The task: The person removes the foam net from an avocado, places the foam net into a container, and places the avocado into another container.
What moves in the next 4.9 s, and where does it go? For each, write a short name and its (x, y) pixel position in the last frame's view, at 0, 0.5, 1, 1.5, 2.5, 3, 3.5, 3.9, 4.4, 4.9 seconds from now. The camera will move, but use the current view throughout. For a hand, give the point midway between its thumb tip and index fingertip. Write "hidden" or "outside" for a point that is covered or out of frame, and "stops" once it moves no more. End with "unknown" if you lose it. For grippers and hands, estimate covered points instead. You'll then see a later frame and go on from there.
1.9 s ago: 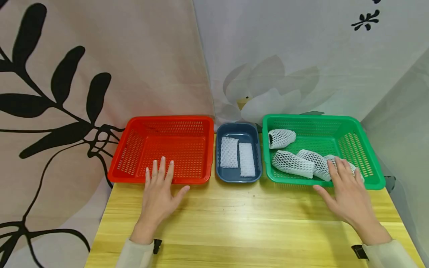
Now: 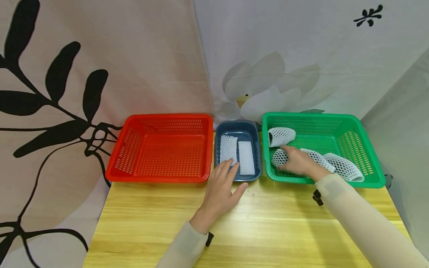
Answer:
dark green avocado: (283, 158) (284, 157) (289, 155) (293, 160) (287, 180) (271, 196) (255, 207) (249, 211) stops
white foam net: (282, 158) (282, 157) (287, 155) (291, 159) (287, 180) (271, 196) (254, 208) (249, 211) (247, 213) (252, 210)
left hand: (238, 173) (256, 170) (264, 169) (264, 169) (243, 176) (228, 185) (221, 195) (221, 198) (222, 201) (227, 205)
right hand: (274, 156) (275, 155) (278, 153) (282, 157) (277, 178) (261, 194) (245, 206) (240, 210) (239, 212) (248, 210)

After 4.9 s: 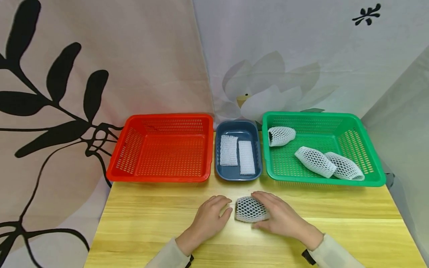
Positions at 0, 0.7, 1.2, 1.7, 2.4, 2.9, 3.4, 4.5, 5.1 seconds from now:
dark green avocado: (250, 210) (251, 210) (250, 209) (249, 210) (249, 210) (243, 208) (233, 201) (192, 162) (186, 155)
white foam net: (253, 210) (255, 211) (257, 210) (259, 211) (259, 211) (264, 208) (266, 199) (254, 158) (244, 143)
left hand: (228, 205) (236, 207) (239, 207) (241, 207) (244, 209) (240, 208) (230, 202) (191, 162) (185, 155)
right hand: (249, 210) (254, 211) (257, 212) (259, 212) (261, 213) (266, 207) (269, 199) (258, 165) (247, 150)

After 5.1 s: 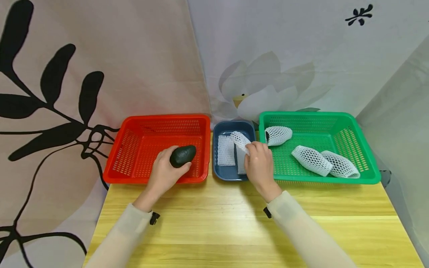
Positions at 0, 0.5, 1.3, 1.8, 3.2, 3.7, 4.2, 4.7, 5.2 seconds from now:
dark green avocado: (183, 156) (184, 156) (182, 156) (184, 157) (188, 163) stops
white foam net: (241, 143) (234, 152) (232, 152) (234, 157) (237, 159) stops
dark green avocado: (311, 160) (311, 160) (311, 160) (311, 160) (311, 160) (308, 157) (307, 156) (308, 151) (307, 150)
white foam net: (312, 161) (312, 161) (312, 161) (312, 161) (312, 161) (303, 154) (302, 153) (304, 149) (304, 150)
left hand: (182, 156) (182, 156) (180, 156) (180, 157) (185, 165) stops
right hand: (244, 150) (235, 158) (231, 161) (235, 154) (295, 152) (299, 156) (299, 155) (299, 150) (295, 150)

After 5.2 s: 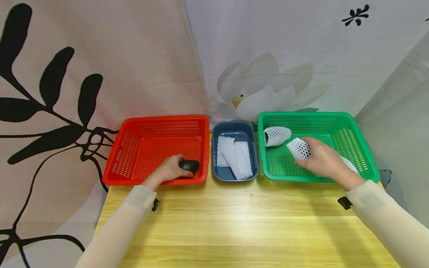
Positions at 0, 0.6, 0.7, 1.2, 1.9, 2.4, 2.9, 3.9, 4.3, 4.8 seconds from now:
dark green avocado: (305, 150) (302, 153) (301, 154) (296, 161) (282, 179) (270, 194) (258, 209) (254, 211) (256, 212) (252, 213)
white foam net: (300, 150) (298, 152) (297, 153) (292, 160) (278, 181) (266, 195) (253, 209) (250, 211) stops
left hand: (186, 168) (182, 164) (181, 163) (177, 159) (186, 171) (196, 185) (206, 196) (230, 212) (236, 210) (238, 213)
right hand: (294, 150) (292, 154) (290, 154) (286, 161) (270, 178) (260, 193) (250, 208) (248, 212) stops

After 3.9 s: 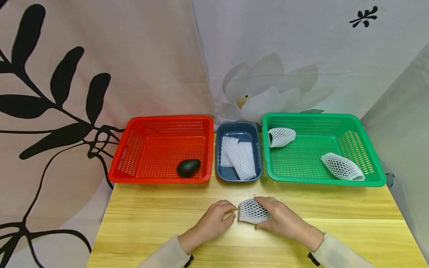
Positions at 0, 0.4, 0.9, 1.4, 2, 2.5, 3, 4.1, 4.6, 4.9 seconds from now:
dark green avocado: (257, 211) (259, 212) (255, 213) (250, 215) (247, 217) (240, 217) (232, 212) (215, 195) (201, 181) (192, 175)
white foam net: (254, 211) (256, 212) (257, 213) (256, 216) (254, 218) (255, 216) (258, 210) (259, 194) (254, 173) (246, 161)
left hand: (233, 212) (239, 210) (241, 213) (242, 214) (242, 218) (239, 217) (230, 214) (212, 196) (198, 183) (189, 176)
right hand: (251, 212) (253, 212) (254, 214) (254, 216) (253, 218) (256, 217) (260, 212) (261, 193) (256, 175) (250, 165)

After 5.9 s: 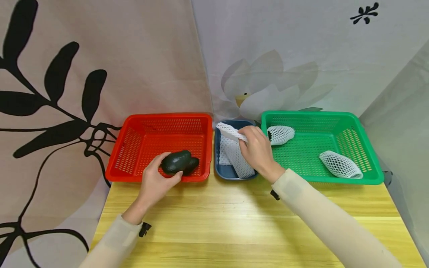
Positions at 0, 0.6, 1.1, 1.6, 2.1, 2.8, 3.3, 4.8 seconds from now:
dark green avocado: (176, 162) (172, 160) (172, 160) (171, 160) (168, 156) (167, 154) (167, 154) (169, 159)
left hand: (173, 164) (170, 162) (170, 162) (169, 161) (167, 156) (165, 155) (166, 154) (166, 159)
right hand: (237, 134) (236, 126) (233, 131) (234, 140) (239, 135) (282, 141) (312, 147) (329, 164)

